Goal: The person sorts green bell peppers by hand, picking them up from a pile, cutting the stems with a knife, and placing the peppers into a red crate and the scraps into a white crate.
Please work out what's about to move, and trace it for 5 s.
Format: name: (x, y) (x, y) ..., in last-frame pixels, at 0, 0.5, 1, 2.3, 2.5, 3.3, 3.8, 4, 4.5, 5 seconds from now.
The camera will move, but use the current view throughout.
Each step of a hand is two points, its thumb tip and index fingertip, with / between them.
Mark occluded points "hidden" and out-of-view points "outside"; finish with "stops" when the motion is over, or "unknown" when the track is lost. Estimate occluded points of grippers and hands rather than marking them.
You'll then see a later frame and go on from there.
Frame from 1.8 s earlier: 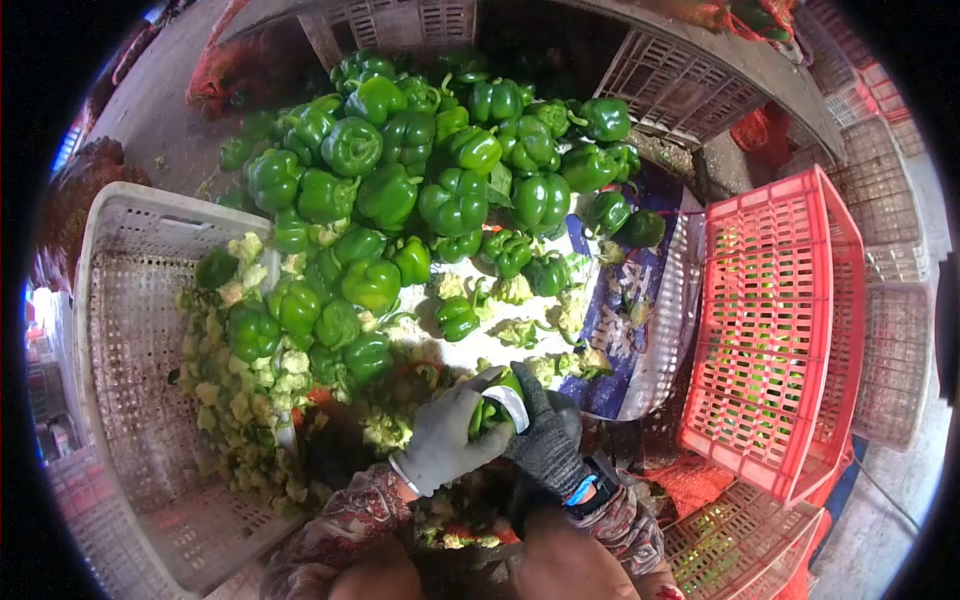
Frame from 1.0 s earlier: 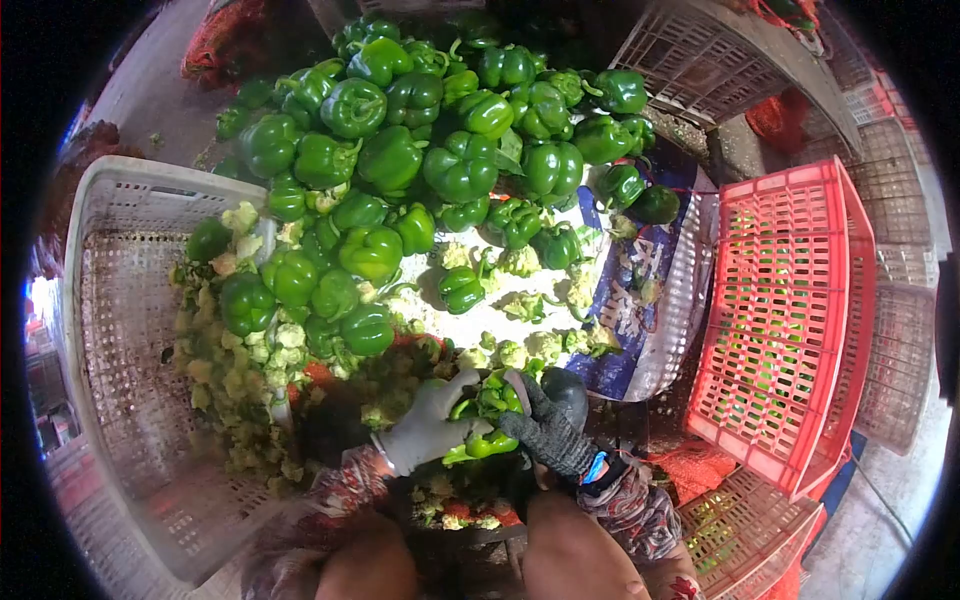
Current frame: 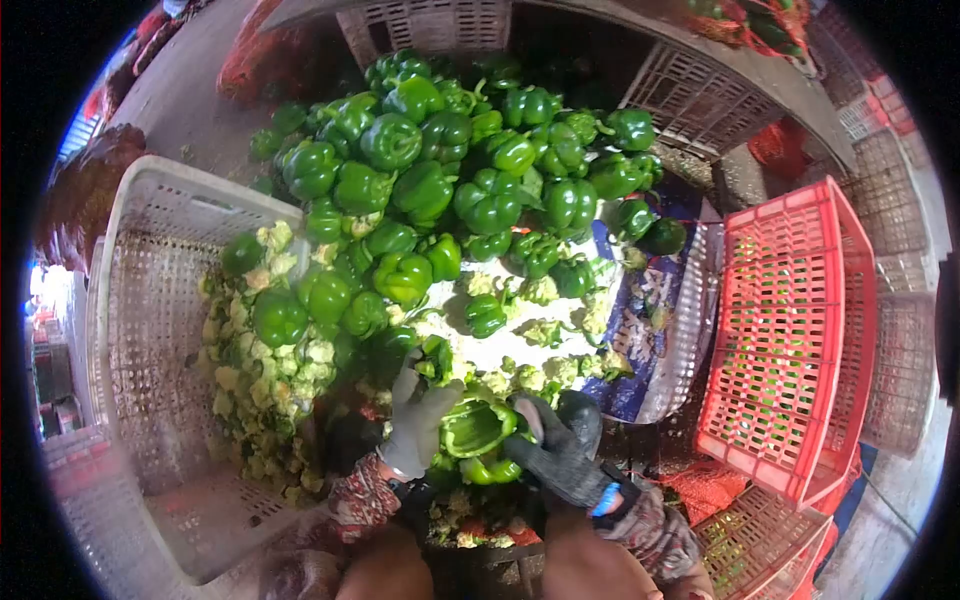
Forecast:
small curved knife: (528, 418) hidden hidden hidden hidden hidden hidden hidden hidden (556, 374)
green bell pepper: (480, 435) (617, 440) hidden hidden hidden hidden hidden hidden hidden hidden
green bell pepper: (279, 316) (279, 316) (279, 316) (467, 359) (471, 354) (466, 381) (493, 373) (495, 382) (504, 391) (478, 398)
left hand: (458, 393)/(446, 354) (420, 404)/(423, 373) (280, 374)/(256, 349) (464, 369)/(464, 337) (471, 358)/(472, 335) (442, 377)/(462, 353) (486, 383)/(480, 357) (492, 400)/(489, 364) (491, 406)/(491, 378) (455, 368)/(461, 340)
right hand: (514, 444)/(524, 402) (634, 450)/(648, 418) (693, 418)/(695, 410) (465, 379)/(482, 330) (475, 370)/(487, 334) (484, 388)/(482, 347) (487, 391)/(508, 343) (500, 399)/(515, 347) (495, 402)/(517, 359) (530, 401)/(535, 386)

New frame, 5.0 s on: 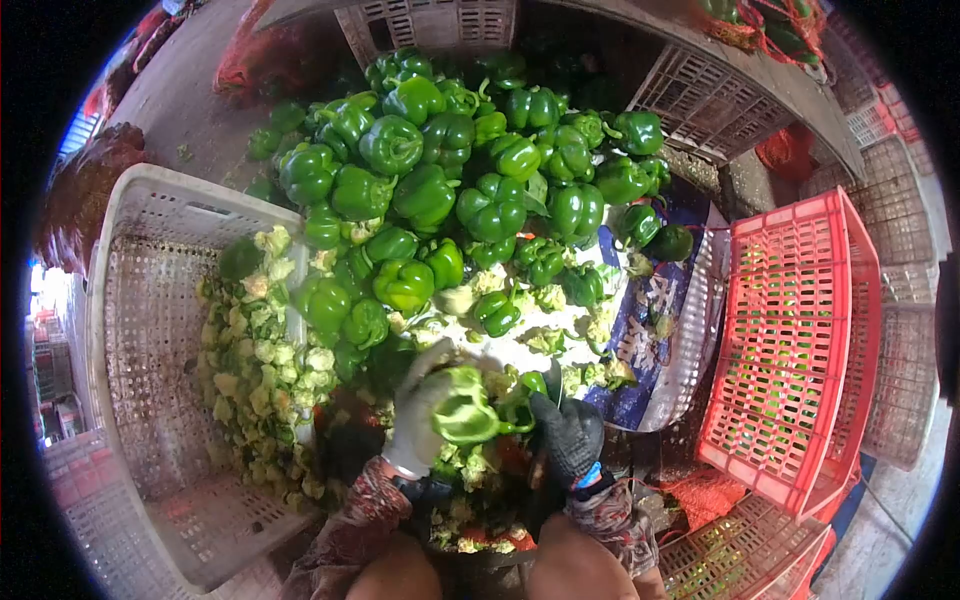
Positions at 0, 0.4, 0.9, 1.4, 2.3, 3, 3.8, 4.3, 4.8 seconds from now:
small curved knife: (559, 387) (538, 385) (510, 382) (483, 378) (470, 340) (493, 373) (513, 387) (529, 399) (509, 380)
green bell pepper: (480, 408) (553, 429) (879, 459) hidden hidden hidden hidden hidden hidden
green bell pepper: (391, 358) (391, 358) (420, 365) (448, 371) (454, 349) (470, 388) (486, 432) (488, 426) (894, 449)
left hand: (458, 382)/(464, 352) (530, 421)/(547, 385) (402, 381)/(399, 339) (447, 354)/(434, 349) (442, 368)/(444, 328) (467, 406)/(464, 362) (462, 394)/(496, 398) (453, 398)/(475, 377) (471, 456)/(472, 411)
right hand: (534, 414)/(539, 398) (561, 454)/(565, 416) (822, 432)/(846, 414) (476, 399)/(479, 351) (451, 360)/(462, 328) (472, 400)/(475, 362) (486, 434)/(483, 391) (492, 428)/(492, 391) (879, 447)/(893, 426)

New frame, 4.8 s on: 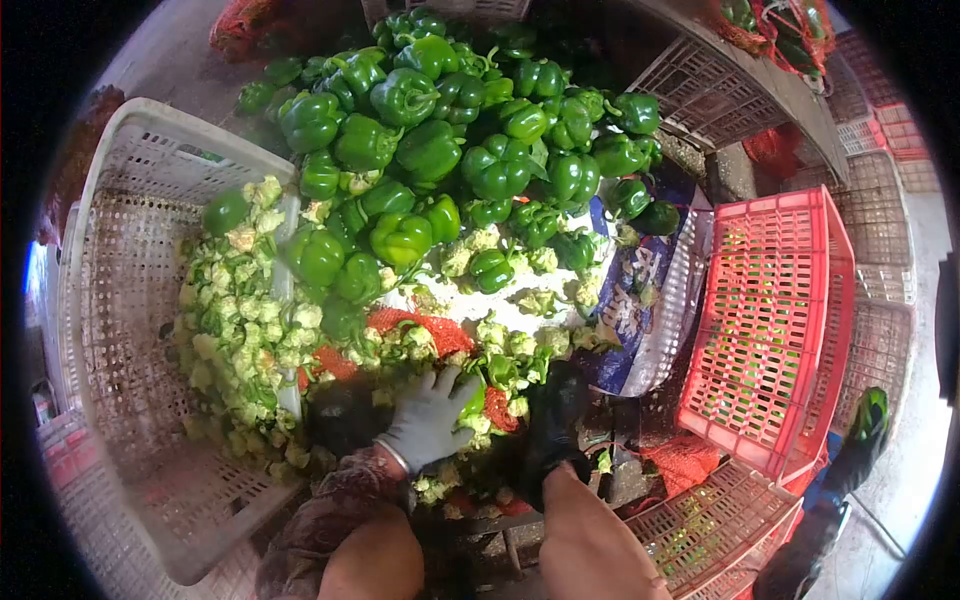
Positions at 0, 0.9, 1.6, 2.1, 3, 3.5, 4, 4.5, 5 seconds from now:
small curved knife: (509, 336) (477, 315) (469, 306) (499, 340) (515, 359) (501, 347) (539, 348) (524, 350) (509, 352)
green bell pepper: (468, 396) (465, 319) (451, 311) (477, 350) (475, 367) (480, 390) (482, 389) (549, 406) hidden
left hand: (467, 414)/(469, 368) (458, 325)/(452, 296) (455, 323)/(446, 297) (479, 355)/(465, 328) (446, 343)/(460, 326) (464, 365)/(484, 334) (401, 318)/(429, 315) (460, 362)/(467, 321) (413, 445)/(426, 420)
right hand: (853, 421)/(866, 403) (468, 340)/(468, 307) (460, 321)/(465, 300) (477, 363)/(482, 328) (483, 371)/(487, 352) (477, 376)/(471, 365) (491, 358)/(493, 342) (611, 404)/(615, 363) (798, 430)/(805, 413)

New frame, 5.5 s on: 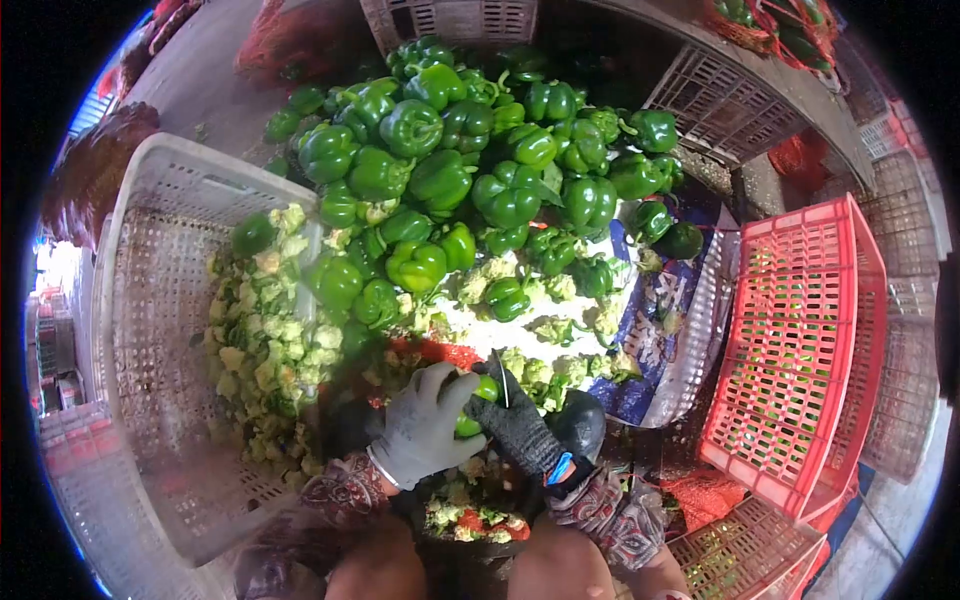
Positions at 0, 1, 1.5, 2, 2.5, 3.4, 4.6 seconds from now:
small curved knife: (502, 382) (535, 424) (520, 394) (545, 401) (533, 393) (506, 374) hidden
green bell pepper: (474, 405) (497, 438) (486, 402) (479, 424) (424, 393) (452, 405) hidden
left hand: (473, 435)/(470, 375) (492, 458)/(492, 413) (499, 404)/(489, 387) (456, 407)/(471, 388) (393, 378)/(430, 353) (435, 378)/(457, 372) (395, 312)/(360, 284)
right hand: (468, 406)/(481, 370) (495, 457)/(503, 414) (485, 412)/(495, 386) (495, 427)/(517, 383) (677, 440)/(722, 412) (458, 399)/(473, 368) (754, 440)/(765, 428)

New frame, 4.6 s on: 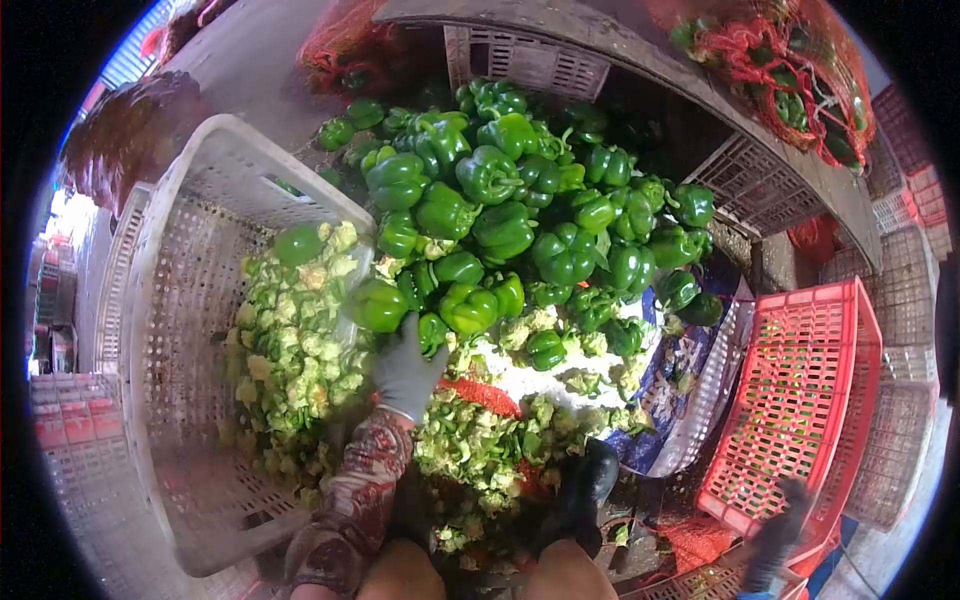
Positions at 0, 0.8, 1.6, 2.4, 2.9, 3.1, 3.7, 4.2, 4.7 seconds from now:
small curved knife: hidden (519, 449) (558, 420) (591, 432) (649, 432) (570, 436) (548, 437) (563, 451) (576, 462)
green bell pepper: (429, 334) (498, 431) (530, 431) (541, 448) (501, 414) (540, 436) (522, 455) (533, 460) (543, 474)
left hand: (444, 350)/(411, 317) (484, 418)/(506, 399) (523, 421)/(526, 405) (542, 434)/(558, 429) (501, 409)/(524, 397) (541, 436)/(547, 404) (531, 451)/(537, 434) (549, 474)/(555, 438) (564, 456)/(584, 447)
right hand: (753, 491)/(762, 481) (532, 463)/(536, 443) (524, 447)/(548, 400) (560, 460)/(574, 424) (590, 458)/(602, 426) (545, 466)/(572, 430) (522, 474)/(521, 461) (544, 477)/(527, 474) (547, 493)/(525, 483)

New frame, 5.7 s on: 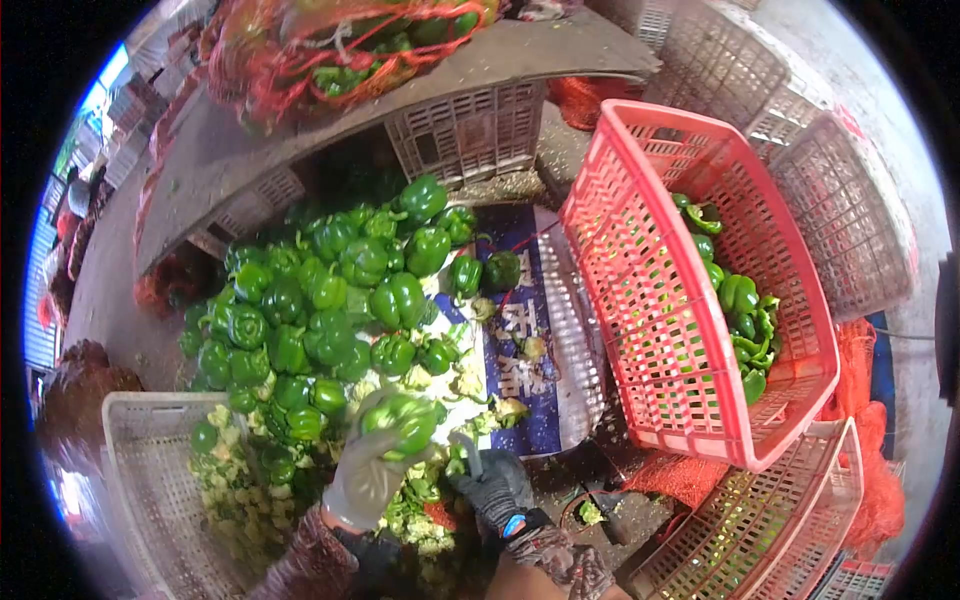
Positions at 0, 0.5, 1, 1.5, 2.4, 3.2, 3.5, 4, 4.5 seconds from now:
small curved knife: (470, 453) (464, 467) (473, 460) (396, 412) (340, 434) (405, 441) (342, 468) (378, 476) hidden
green bell pepper: (401, 423) (764, 303) hidden hidden hidden hidden hidden hidden hidden
large green bell pepper: (331, 342) (331, 342) (327, 327) (372, 440) (320, 451) (309, 486) (342, 492) (365, 493) (360, 489)
left hand: (398, 436)/(399, 392) (540, 382)/(531, 341) (351, 338)/(306, 319) (339, 422)/(350, 425) (310, 479)/(297, 448) (285, 485)/(284, 458) (316, 480)/(293, 444) (357, 511)/(339, 474) (326, 482)/(359, 469)
right hand: (454, 468)/(470, 446) (455, 487)/(462, 475) (463, 486)/(466, 479) (376, 448)/(379, 406) (342, 448)/(337, 431) (386, 467)/(388, 450) (341, 506)/(336, 458) (367, 521)/(361, 470) (480, 453)/(488, 417)

